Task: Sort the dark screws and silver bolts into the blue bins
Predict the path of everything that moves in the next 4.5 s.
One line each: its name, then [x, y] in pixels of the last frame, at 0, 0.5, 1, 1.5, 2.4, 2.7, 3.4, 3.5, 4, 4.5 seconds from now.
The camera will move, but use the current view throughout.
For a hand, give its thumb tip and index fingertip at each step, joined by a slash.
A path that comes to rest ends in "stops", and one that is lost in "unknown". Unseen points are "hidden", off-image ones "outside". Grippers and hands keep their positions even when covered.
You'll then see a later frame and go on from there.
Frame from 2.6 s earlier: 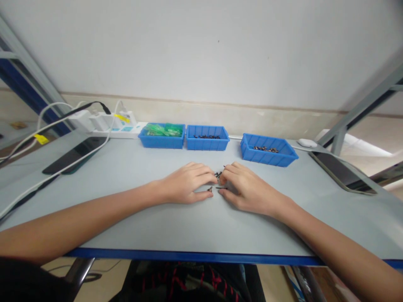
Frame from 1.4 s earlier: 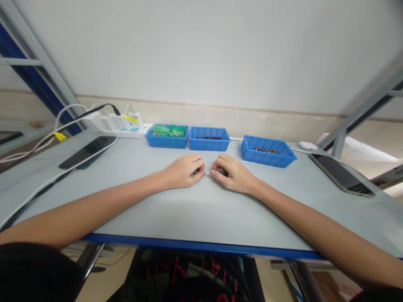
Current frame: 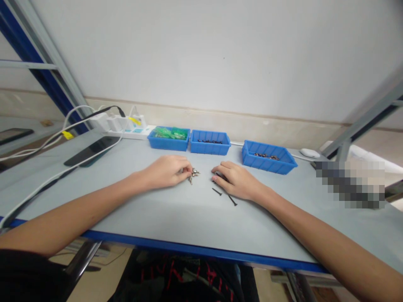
bunch of dark screws: [220, 175] [218, 180] [215, 185] stops
left hand: [190, 173]/[190, 175] [204, 180]/[206, 182] [190, 185]/[197, 158] [191, 176]/[196, 158] [193, 175]/[197, 162] [193, 170]/[197, 161] [197, 178]/[201, 174] [197, 178]/[199, 175] [196, 177]/[197, 176] [196, 172]/[198, 168]
right hand: [213, 177]/[213, 175] [206, 185]/[206, 182] [212, 179]/[210, 176] [211, 180]/[209, 178] [210, 182]/[208, 178] [210, 182]/[208, 180] [209, 183]/[207, 180] [209, 184]/[207, 181] [208, 185]/[207, 183] [210, 185]/[209, 184]

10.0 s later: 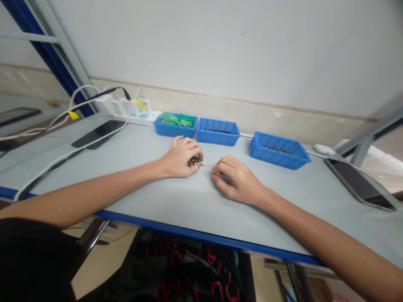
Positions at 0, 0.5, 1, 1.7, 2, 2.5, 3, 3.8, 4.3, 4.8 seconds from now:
left hand: [199, 165]/[201, 161] [199, 165]/[200, 161] [200, 165]/[201, 160] [189, 141]/[196, 139] [193, 155]/[201, 153] [195, 154]/[200, 153] [196, 156]/[200, 154] [203, 165]/[209, 164] [211, 181]/[205, 184] [213, 187]/[210, 194]
right hand: [217, 176]/[214, 178] [217, 177]/[213, 178] [217, 177]/[214, 178] [221, 173]/[219, 176] [217, 177]/[213, 179] [207, 178]/[204, 179] [207, 178]/[204, 180] [220, 174]/[216, 176] [215, 177]/[213, 179] [216, 185]/[207, 180]

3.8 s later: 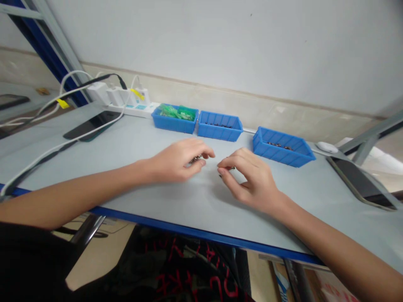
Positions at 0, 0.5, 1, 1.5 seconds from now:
single silver bolt: [221, 174] [213, 171] hidden hidden
left hand: [204, 161]/[211, 160] [213, 178]/[206, 180] [215, 184]/[212, 191] [214, 180]/[208, 190]
right hand: [223, 170]/[219, 172] [218, 174]/[215, 176] [219, 182]/[209, 177] [218, 180]/[209, 170]

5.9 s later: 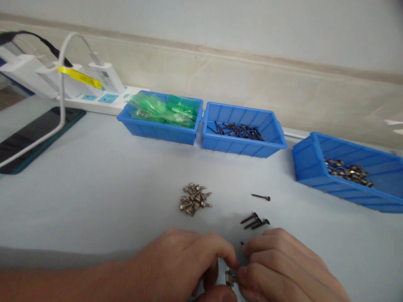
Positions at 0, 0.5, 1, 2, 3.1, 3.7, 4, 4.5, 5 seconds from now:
long black screw: [242, 244] [242, 244] [242, 244] [242, 244] [242, 239] [240, 249] [235, 257] [236, 261] [239, 269]

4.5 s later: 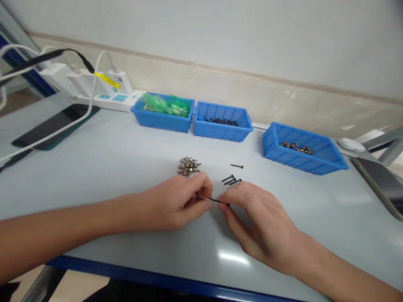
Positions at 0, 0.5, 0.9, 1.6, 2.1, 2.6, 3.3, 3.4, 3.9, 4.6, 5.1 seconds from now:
long black screw: [216, 200] [218, 204] [220, 202] [225, 195] [218, 199] [216, 196] [223, 201] [222, 200] [219, 196] stops
left hand: [207, 205]/[205, 203] [208, 207]/[205, 205] [206, 206]/[209, 203] [206, 205]/[215, 200] [206, 196]/[205, 199] [206, 196]/[204, 196] [206, 197]/[207, 199] [207, 197]/[208, 198] [208, 192]/[210, 193] [210, 192]/[214, 194] [210, 194]/[215, 195]
right hand: [226, 209]/[218, 207] [224, 212]/[215, 207] [225, 206]/[216, 198] [229, 199]/[221, 192] [216, 208]/[208, 189] [221, 201]/[220, 203] [230, 205]/[228, 212] [230, 204]/[229, 212] [224, 200]/[226, 208] [227, 199]/[231, 215] [226, 201]/[233, 218]

